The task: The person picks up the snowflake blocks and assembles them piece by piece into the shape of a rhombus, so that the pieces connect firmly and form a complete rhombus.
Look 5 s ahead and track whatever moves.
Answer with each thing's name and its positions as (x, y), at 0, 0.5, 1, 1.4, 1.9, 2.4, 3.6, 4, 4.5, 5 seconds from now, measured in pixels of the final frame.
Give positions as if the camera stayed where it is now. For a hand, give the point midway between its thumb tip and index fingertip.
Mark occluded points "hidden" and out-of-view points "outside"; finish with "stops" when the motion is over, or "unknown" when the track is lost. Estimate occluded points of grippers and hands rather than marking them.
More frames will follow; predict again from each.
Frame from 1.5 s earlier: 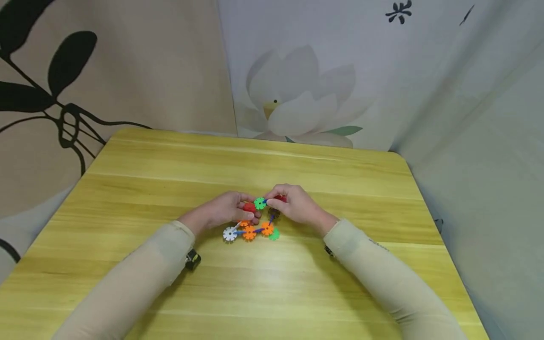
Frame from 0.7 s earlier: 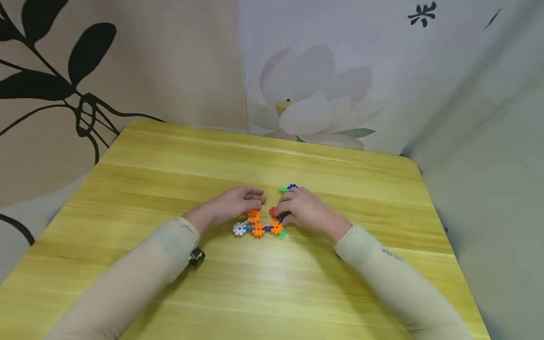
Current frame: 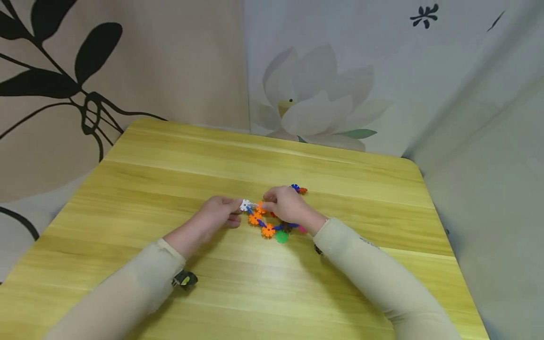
red snowflake block: (275, 211) (275, 211) (283, 213) (290, 215) (298, 216) (271, 198) stops
left hand: (238, 204) (263, 195) (252, 186) (252, 184) (253, 183) (255, 182) (253, 184) (255, 184) (253, 182) (251, 181)
right hand: (259, 202) (268, 198) (269, 214) (278, 214) (287, 216) (270, 203) (281, 186) (263, 202) (281, 187) (282, 192)

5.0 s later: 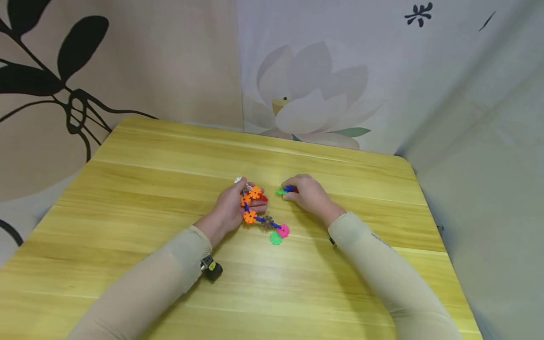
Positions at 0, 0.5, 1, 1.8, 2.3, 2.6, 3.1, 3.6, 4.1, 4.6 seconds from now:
red snowflake block: (295, 190) hidden hidden hidden hidden hidden (286, 202) stops
blue snowflake block: (289, 189) (279, 204) (279, 206) hidden hidden hidden (275, 201) (279, 199) (275, 199) (281, 188)
green snowflake block: (280, 192) (272, 202) (271, 204) (267, 201) (268, 201) (267, 201) (268, 199) (270, 198) (267, 197) (273, 191)
right hand: (277, 191) (269, 207) (267, 210) (264, 206) (265, 205) (265, 206) (269, 203) (269, 204) (268, 203) (273, 191)

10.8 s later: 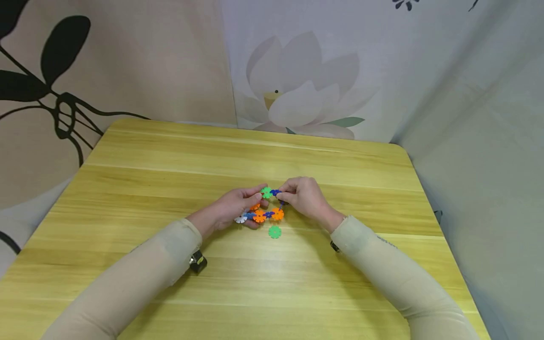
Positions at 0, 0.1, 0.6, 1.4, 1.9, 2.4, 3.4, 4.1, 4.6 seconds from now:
right hand: (272, 196) (271, 195) (271, 196) (272, 194) (275, 195) (282, 185) (278, 192) (275, 192) (272, 193)

